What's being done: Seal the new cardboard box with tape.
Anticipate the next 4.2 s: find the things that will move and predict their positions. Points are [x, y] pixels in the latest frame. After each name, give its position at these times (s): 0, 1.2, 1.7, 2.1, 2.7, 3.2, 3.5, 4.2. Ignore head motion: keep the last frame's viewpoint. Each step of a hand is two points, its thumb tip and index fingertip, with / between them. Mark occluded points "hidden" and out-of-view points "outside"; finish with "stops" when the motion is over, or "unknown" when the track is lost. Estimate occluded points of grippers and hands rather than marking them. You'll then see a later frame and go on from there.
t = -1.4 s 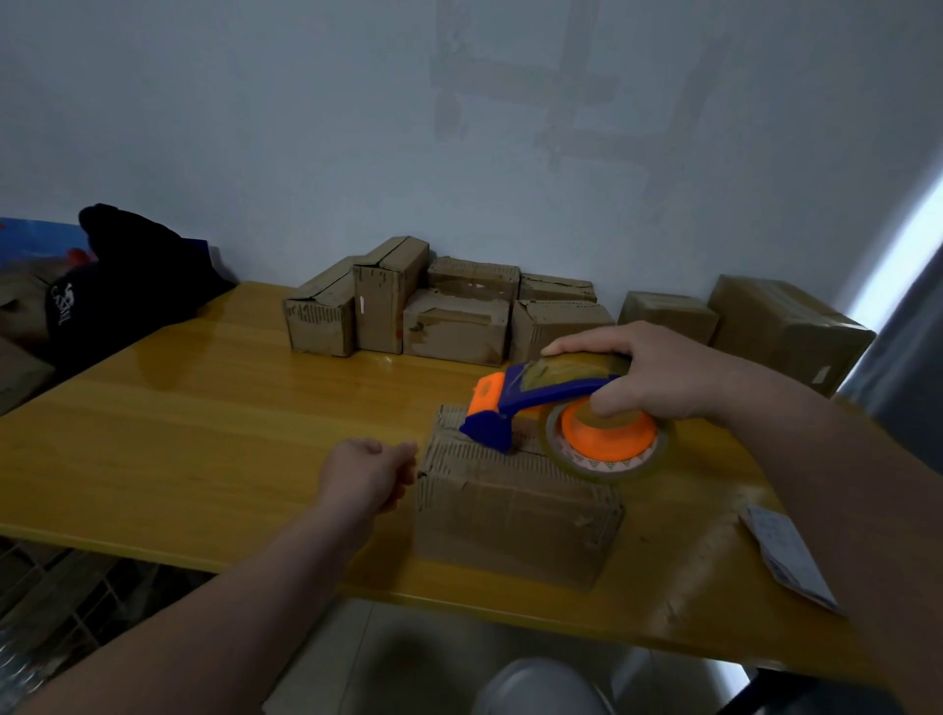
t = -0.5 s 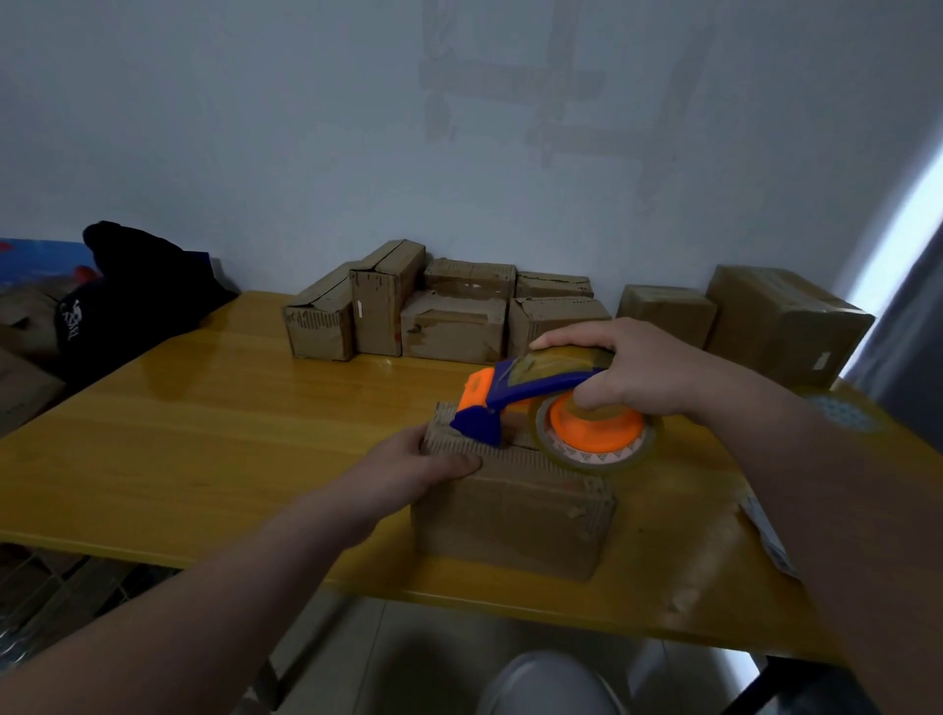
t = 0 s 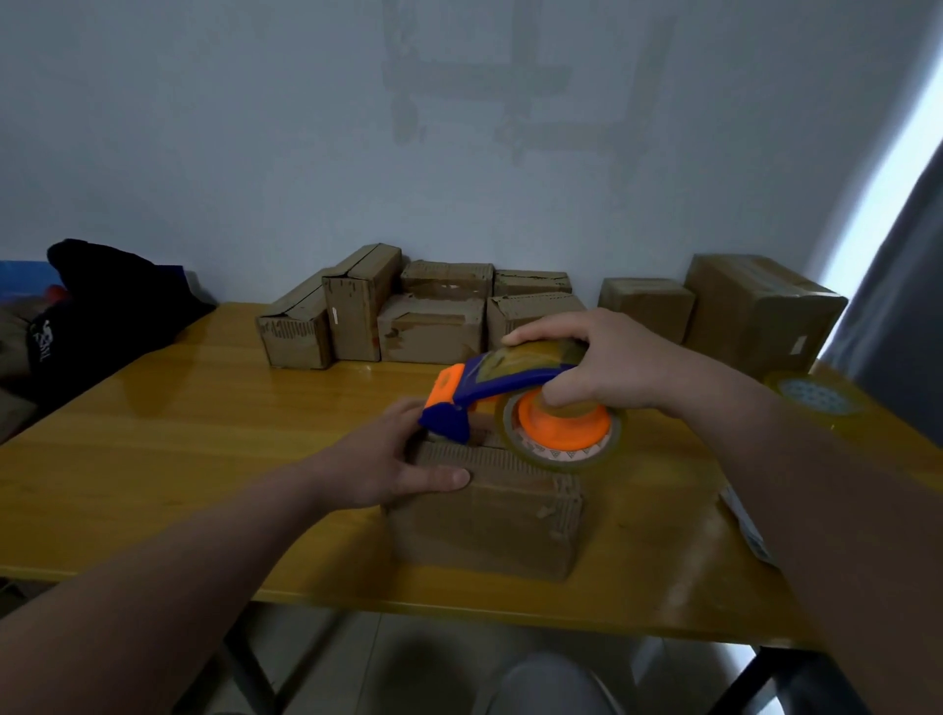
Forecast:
small brown cardboard box: [486, 498] [491, 503] [442, 483] [437, 482] [439, 478] [439, 470] [421, 459] [419, 457]
orange and blue tape dispenser: [528, 402] [618, 440] [550, 437] [551, 440] [615, 465] [608, 482] [567, 480] [576, 485]
left hand: [471, 480]/[473, 412] [516, 510]/[496, 400] [442, 483]/[430, 380] [477, 498]/[475, 396] [478, 495]/[464, 394] [516, 496]/[517, 402] [475, 480]/[495, 395] [477, 476]/[495, 397]
right hand: [532, 395]/[492, 340] [638, 445]/[598, 386] [564, 449]/[542, 393] [562, 450]/[540, 394] [626, 477]/[600, 411] [621, 496]/[602, 433] [577, 496]/[568, 430] [577, 487]/[553, 433]

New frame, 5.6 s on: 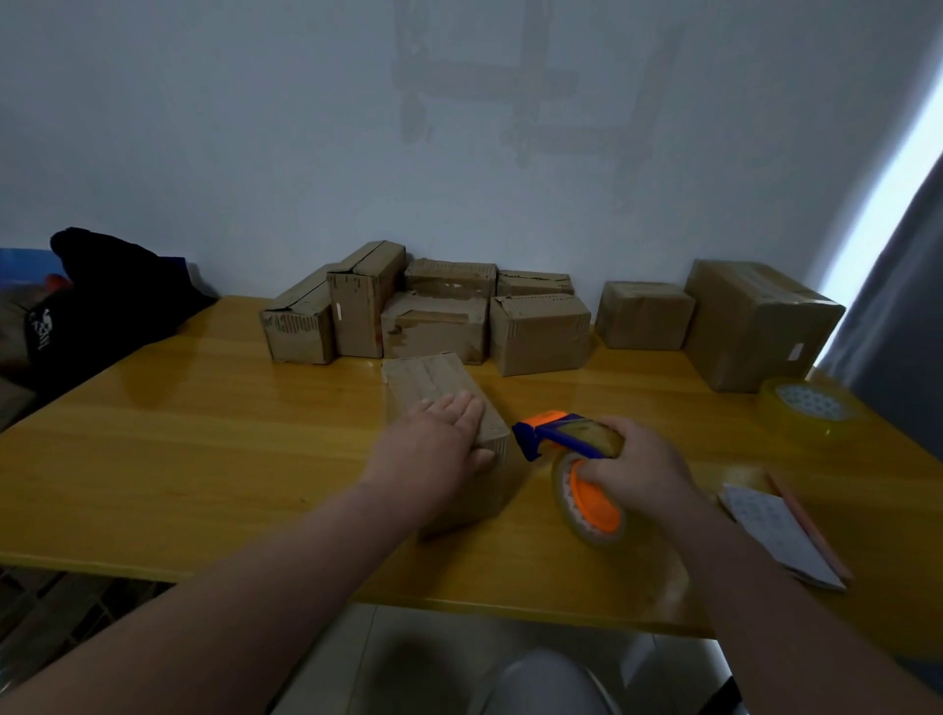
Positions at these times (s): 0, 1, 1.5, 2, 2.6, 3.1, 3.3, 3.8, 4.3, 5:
orange and blue tape dispenser: [578, 466] [544, 401] [522, 412] [578, 446] [554, 450] [555, 456] [557, 459] [555, 461] [655, 489] [618, 517]
left hand: [494, 440]/[487, 378] [460, 352]/[468, 391] [439, 376]/[445, 391] [385, 408]/[383, 426] [387, 438]/[387, 463] [385, 430]/[391, 396] [430, 470]/[384, 405] [456, 493]/[480, 403] [446, 473]/[476, 403] [446, 471]/[490, 403]
right hand: [570, 459]/[594, 410] [555, 434]/[566, 344] [540, 443]/[542, 347] [603, 468]/[557, 383] [590, 471]/[538, 389] [589, 482]/[543, 391] [585, 485]/[545, 393] [566, 488]/[532, 393] [670, 511]/[617, 423] [619, 496]/[566, 454]

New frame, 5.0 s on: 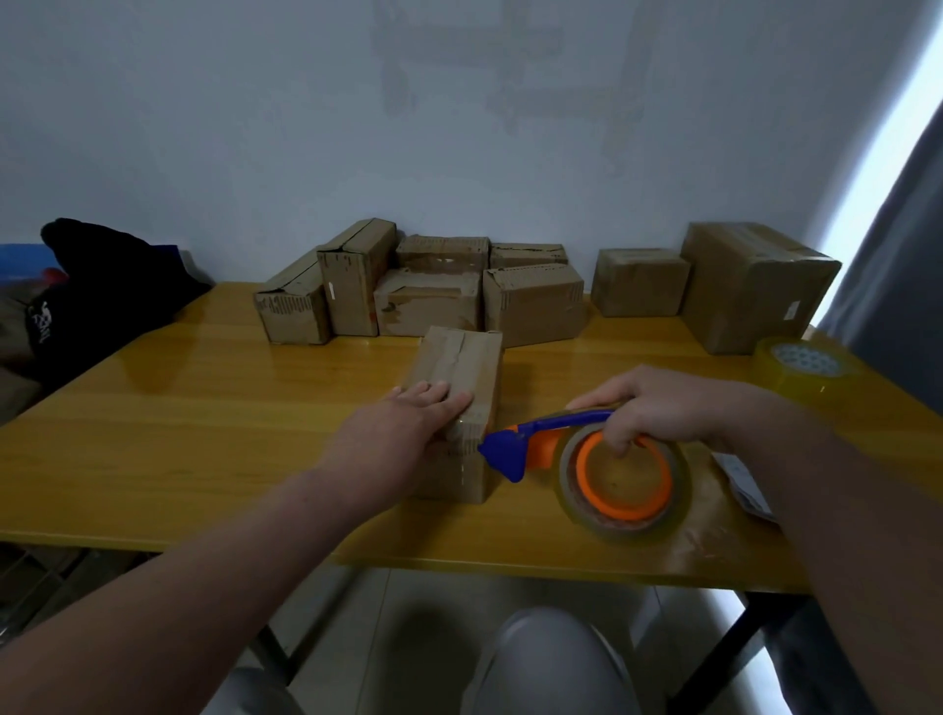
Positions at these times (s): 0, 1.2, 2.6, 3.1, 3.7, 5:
small brown cardboard box: [452, 413] [443, 439] [429, 454] [425, 452] [430, 405] [441, 433]
orange and blue tape dispenser: [592, 463] [565, 440] stops
left hand: [438, 437]/[478, 370] [447, 318]/[451, 301] [469, 376]/[493, 346] [459, 380]/[471, 353] [436, 390]/[415, 301] [348, 386]/[395, 384]
right hand: [605, 453]/[554, 416] [484, 357]/[494, 331] [472, 350]/[468, 347] [465, 323]/[472, 351] [468, 291]/[456, 321] [431, 546]/[397, 427]

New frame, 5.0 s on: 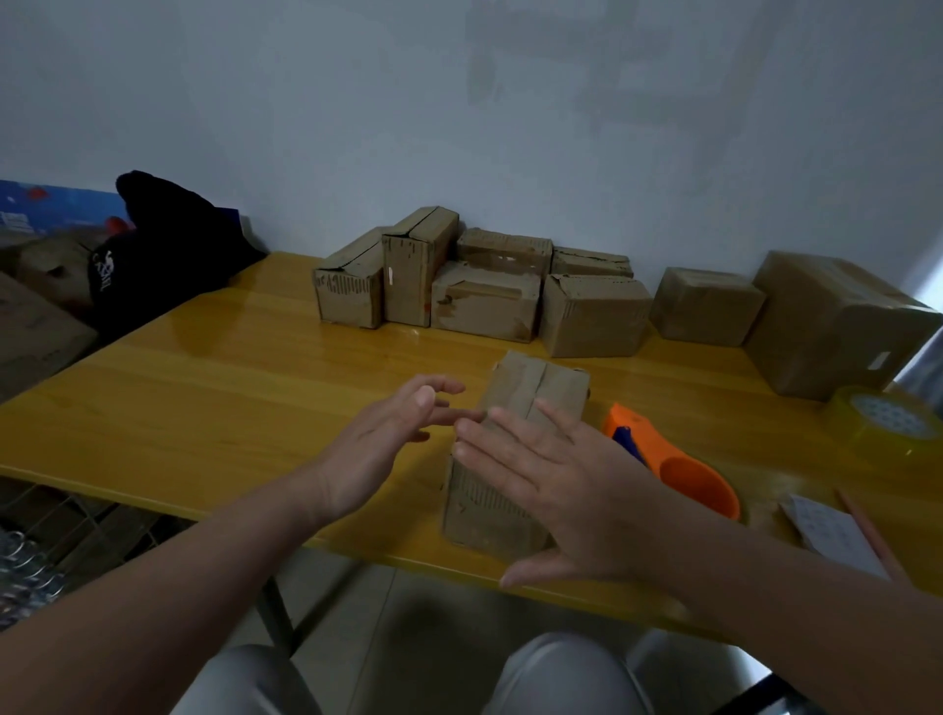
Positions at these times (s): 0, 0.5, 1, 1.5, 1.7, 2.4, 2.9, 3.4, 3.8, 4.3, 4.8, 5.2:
small brown cardboard box: [516, 450] [518, 454] [523, 452] [542, 464] [535, 462] [546, 450] [526, 418] [503, 403] stops
orange and blue tape dispenser: [667, 467] [667, 467] [667, 467] [719, 506] [680, 487] [676, 458] [675, 436] [648, 384] [644, 394] [656, 421] [644, 444] [628, 452]
left hand: [434, 390]/[471, 390] [446, 395]/[484, 406] [459, 396]/[487, 393] [593, 442]/[511, 386] [585, 453]/[512, 385] [490, 404]/[584, 365] [535, 434]/[566, 379] [543, 327]/[543, 362] [452, 359]/[452, 368] [435, 378]/[425, 404] [436, 409]/[435, 440] [465, 417]/[436, 355]
right hand: [496, 570]/[467, 436] [492, 566]/[464, 442] [494, 590]/[462, 476] [606, 457]/[616, 424] [631, 479]/[644, 438] [633, 462]/[665, 414] [671, 451]/[682, 398] [648, 430]/[666, 337] [653, 446]/[639, 344] [667, 452]/[636, 366] [659, 480]/[631, 389] [641, 491]/[623, 396]

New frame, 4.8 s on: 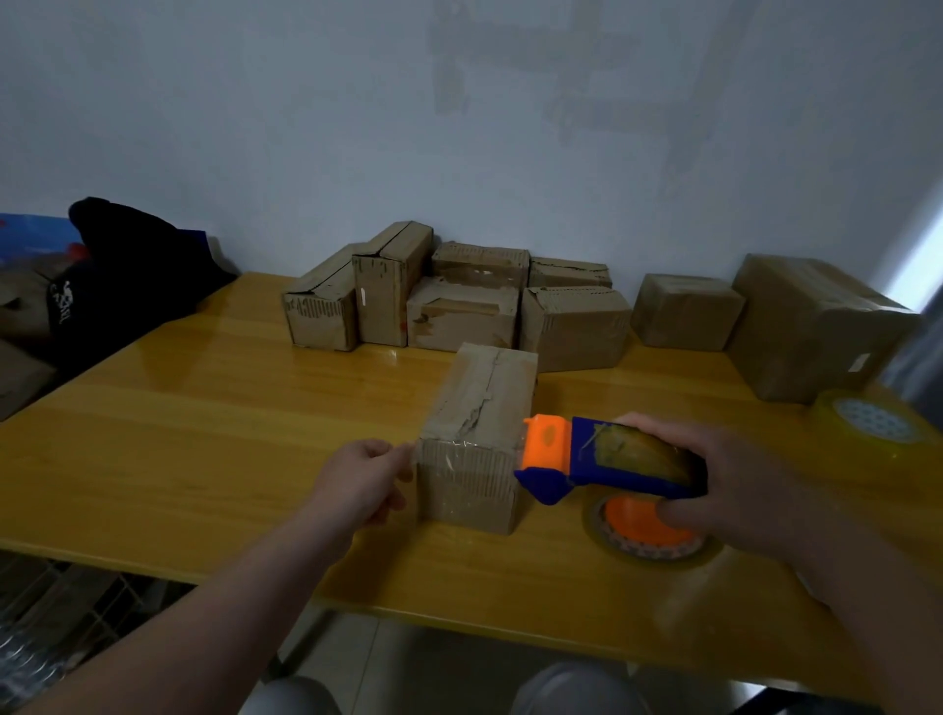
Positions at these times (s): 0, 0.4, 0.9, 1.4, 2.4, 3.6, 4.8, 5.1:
small brown cardboard box: [476, 436] [471, 436] [465, 427] [472, 434] [464, 433] [464, 470] [493, 510] [493, 511]
orange and blue tape dispenser: [622, 481] [605, 489] [576, 491] [626, 508] [605, 529] [655, 559] stops
left hand: [409, 441]/[408, 475] [437, 451]/[406, 385] [463, 498]/[504, 401] [462, 467]/[508, 404] [464, 453]/[508, 394] [502, 335]/[515, 336] [527, 484]/[553, 405] [526, 485]/[549, 403]
right hand: [642, 511]/[607, 417] [624, 522]/[600, 425] [588, 523]/[581, 423] [608, 530]/[613, 424] [589, 505]/[566, 472] [517, 415]/[526, 343] [543, 408]/[553, 398] [555, 518]/[554, 441]

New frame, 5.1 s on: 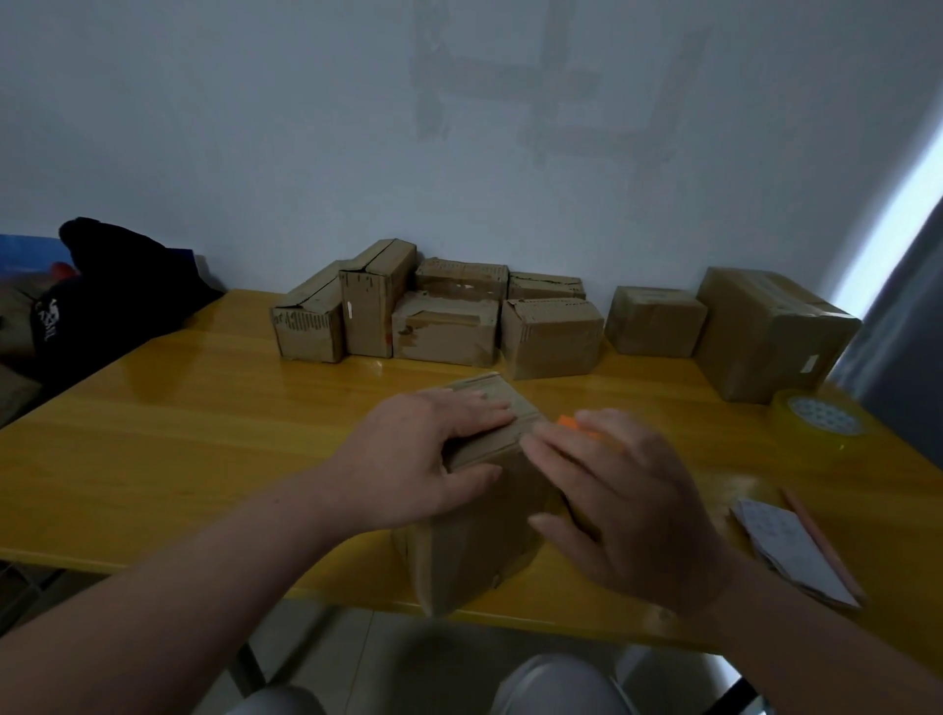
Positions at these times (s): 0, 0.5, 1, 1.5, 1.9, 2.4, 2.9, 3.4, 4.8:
small brown cardboard box: [474, 494] [474, 496] [476, 497] [477, 498] [484, 490] [466, 450] [479, 480] [480, 478] [471, 476]
left hand: [504, 469]/[523, 398] [509, 475]/[523, 408] [505, 470]/[515, 409] [504, 419]/[519, 392] [489, 405]/[501, 356] [441, 402]/[448, 377] [439, 457]/[446, 455] [403, 405]/[448, 426] [407, 425]/[454, 446]
right hand: [530, 498]/[529, 431] [502, 477]/[525, 422] [527, 395]/[547, 417] [545, 342]/[559, 379] [536, 364]/[527, 385] [473, 366]/[472, 374] [450, 496]/[438, 427] [453, 606]/[420, 456] [506, 595]/[458, 497]

